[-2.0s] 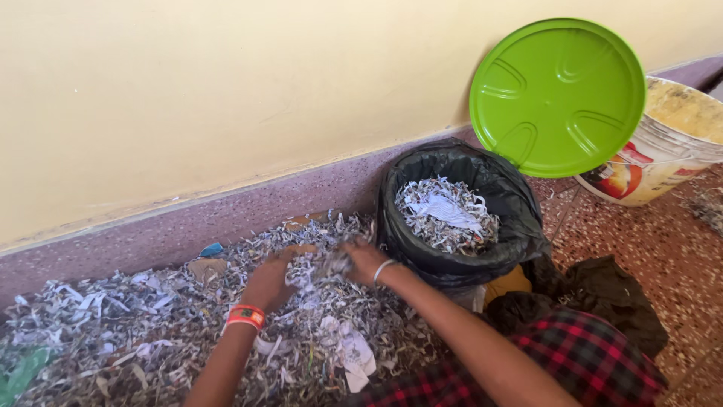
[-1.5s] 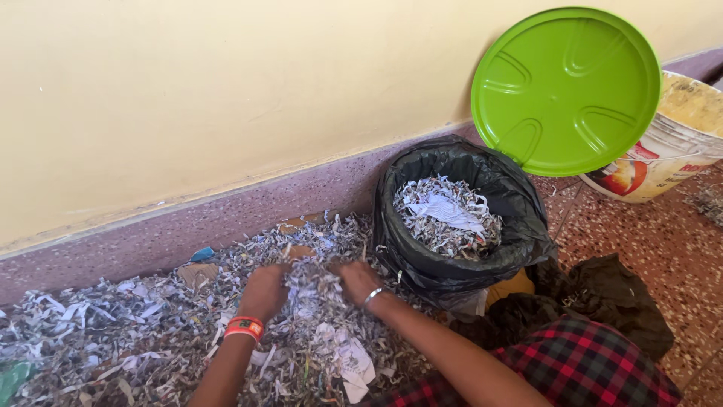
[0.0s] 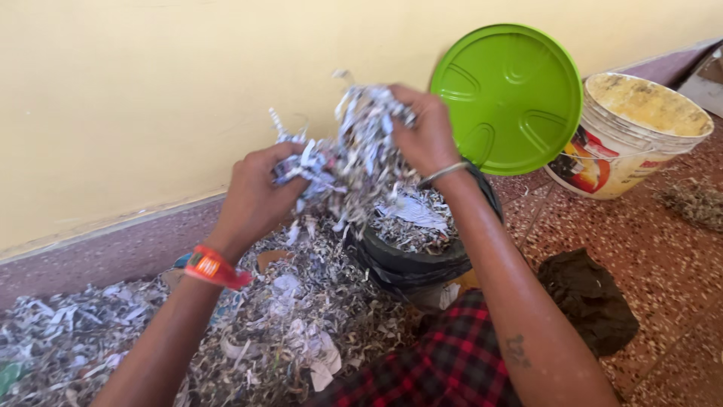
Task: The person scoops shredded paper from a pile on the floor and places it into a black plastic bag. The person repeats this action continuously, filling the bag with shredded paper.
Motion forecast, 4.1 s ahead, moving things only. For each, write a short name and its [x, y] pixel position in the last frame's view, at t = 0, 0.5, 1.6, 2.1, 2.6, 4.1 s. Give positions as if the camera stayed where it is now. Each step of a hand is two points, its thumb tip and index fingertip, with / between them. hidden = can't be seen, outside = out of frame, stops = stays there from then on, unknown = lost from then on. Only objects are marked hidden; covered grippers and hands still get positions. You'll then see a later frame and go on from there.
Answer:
bunch of shredded paper: [350, 158] [435, 140] [417, 211] stops
left hand: [305, 178]/[309, 155] [414, 147]/[413, 124] [341, 199]/[328, 147] [241, 230]/[205, 174] [158, 322]/[93, 294] [179, 260]/[158, 253]
right hand: [389, 117]/[377, 93] [475, 108]/[477, 86] [336, 180]/[349, 132] [278, 224]/[282, 169] [291, 275]/[296, 232] [283, 227]/[287, 200]

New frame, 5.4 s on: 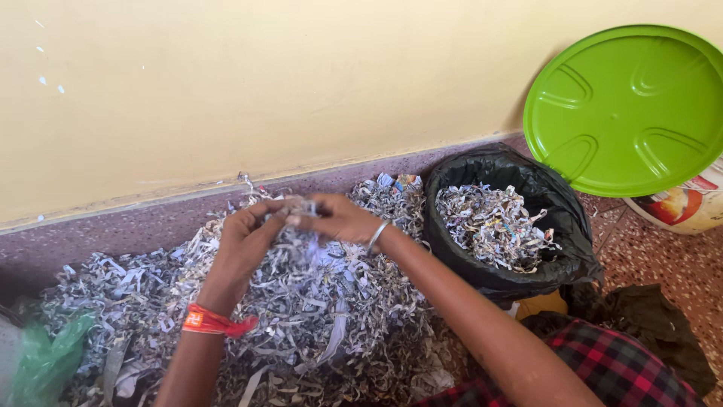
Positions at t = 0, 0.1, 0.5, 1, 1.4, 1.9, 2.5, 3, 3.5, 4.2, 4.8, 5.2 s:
bunch of shredded paper: [294, 220] [299, 220] [306, 218] [379, 149] [298, 196] [274, 227] [305, 234] [294, 208] [324, 173] [395, 148] [554, 124] [516, 164]
left hand: [284, 217]/[294, 205] [281, 211]/[298, 203] [294, 263]/[274, 214] [209, 281]/[209, 252] [225, 215]/[224, 194] [222, 231]/[215, 198] [303, 269]/[289, 225] [267, 219]/[266, 206] [303, 177]/[306, 160] [379, 136]/[375, 124] [541, 75]/[541, 61] [492, 136]/[487, 127]
right hand: [298, 224]/[301, 220] [289, 242]/[283, 207] [325, 202]/[325, 194] [409, 126]/[410, 115] [344, 169]/[340, 161] [312, 222]/[305, 207] [324, 262]/[326, 214] [321, 207]/[316, 183] [353, 183]/[342, 165] [410, 168]/[407, 141] [568, 155]/[570, 122] [546, 169]/[550, 148]

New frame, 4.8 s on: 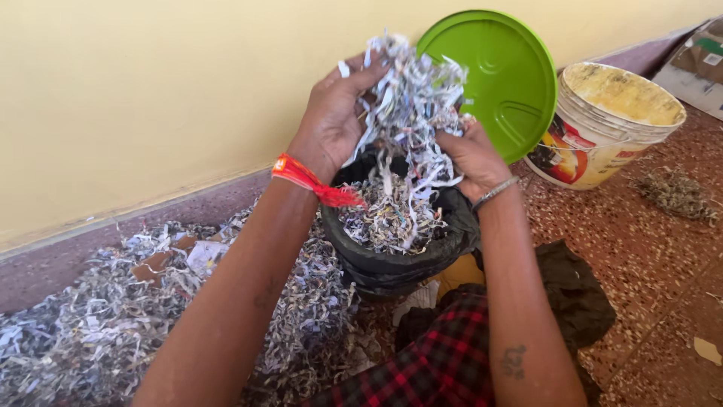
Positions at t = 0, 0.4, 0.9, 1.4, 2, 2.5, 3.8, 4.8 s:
bunch of shredded paper: [409, 113] [398, 154] [404, 171] [399, 214] [391, 215] [393, 216] [381, 209] [381, 209]
bunch of shredded paper with white scraps: hidden hidden hidden hidden hidden hidden [250, 262] [221, 238]
left hand: [381, 69]/[383, 56] [366, 131]/[362, 124] [377, 152]/[375, 149] [379, 168]/[375, 156] [369, 254]/[362, 238] [370, 258]/[363, 240] [257, 315]/[244, 269] [189, 247]/[183, 232]
right hand: [431, 140]/[429, 108] [425, 155]/[428, 134] [424, 162]/[434, 143] [416, 182]/[417, 168] [425, 219]/[432, 213] [423, 223]/[425, 208] [297, 277]/[268, 245] [267, 242]/[270, 208]

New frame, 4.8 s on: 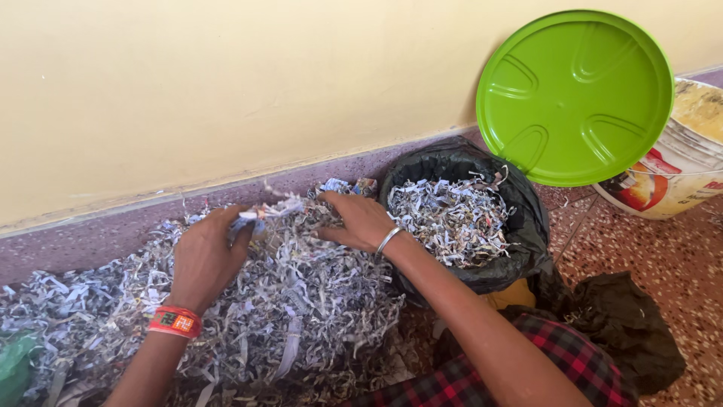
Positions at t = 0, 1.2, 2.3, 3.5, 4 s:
bunch of shredded paper with white scraps: [277, 223] [293, 178] [207, 164] [328, 185] [391, 167]
left hand: [248, 228]/[244, 212] [248, 216]/[238, 191] [170, 184]/[181, 170] [309, 222]/[313, 205] [335, 200]/[338, 184]
right hand: [319, 233]/[324, 198] [324, 165]/[316, 159] [334, 287]/[338, 270] [366, 184]/[353, 174] [449, 160]/[441, 152]

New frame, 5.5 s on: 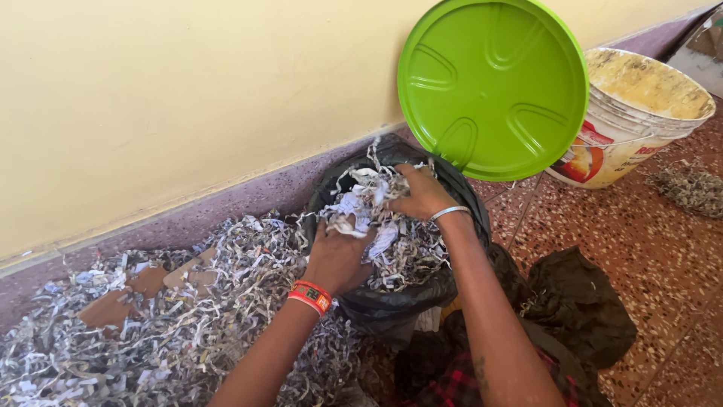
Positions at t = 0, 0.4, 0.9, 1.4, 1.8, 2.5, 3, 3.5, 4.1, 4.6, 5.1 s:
bunch of shredded paper with white scraps: [373, 209] [371, 211] [369, 216] [382, 218] [375, 244] [370, 226] [372, 219] [380, 207] [379, 233] [370, 219] [373, 219]
left hand: [368, 272]/[372, 232] [371, 287]/[364, 262] [373, 283]/[365, 252] [371, 269]/[368, 227] [369, 277]/[365, 250] [313, 225]/[315, 213] [360, 236]/[359, 218] [356, 245]/[352, 216] [358, 236]/[351, 220] [363, 264]/[351, 213] [351, 235]/[353, 225]
right hand: [391, 209]/[398, 167] [376, 242]/[370, 222] [392, 208]/[385, 188] [314, 259]/[313, 232] [350, 218]/[351, 211] [387, 252]/[384, 208] [380, 247]/[370, 211] [367, 261]/[362, 252] [387, 224]/[374, 206] [390, 271]/[380, 211] [400, 282]/[376, 222]

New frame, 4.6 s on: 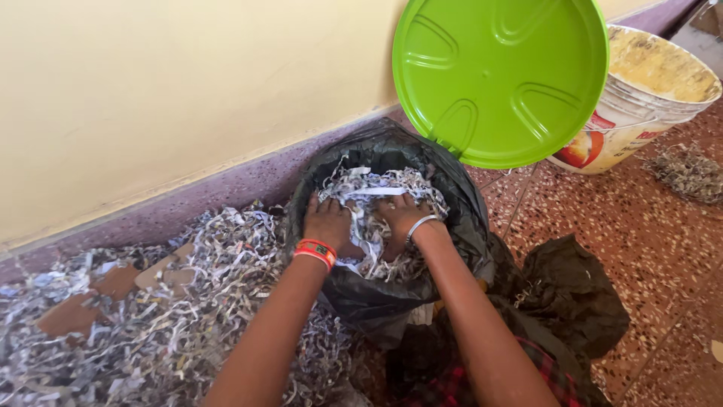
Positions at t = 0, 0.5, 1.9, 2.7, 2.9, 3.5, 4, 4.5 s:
bunch of shredded paper with white scraps: [369, 215] [373, 215] [389, 211] [374, 216] [378, 217] [375, 257] stops
left hand: [360, 257]/[347, 203] [347, 225]/[349, 214] [352, 244]/[326, 192] [351, 241]/[329, 193] [350, 240]/[331, 195] [343, 229]/[315, 180] [161, 296]/[99, 226] [121, 372]/[49, 305]
right hand: [388, 264]/[377, 201] [399, 276]/[373, 212] [357, 263]/[335, 213] [415, 261]/[400, 206] [411, 242]/[399, 204] [369, 207]/[397, 133] [276, 196]/[317, 124] [240, 298]/[228, 233]

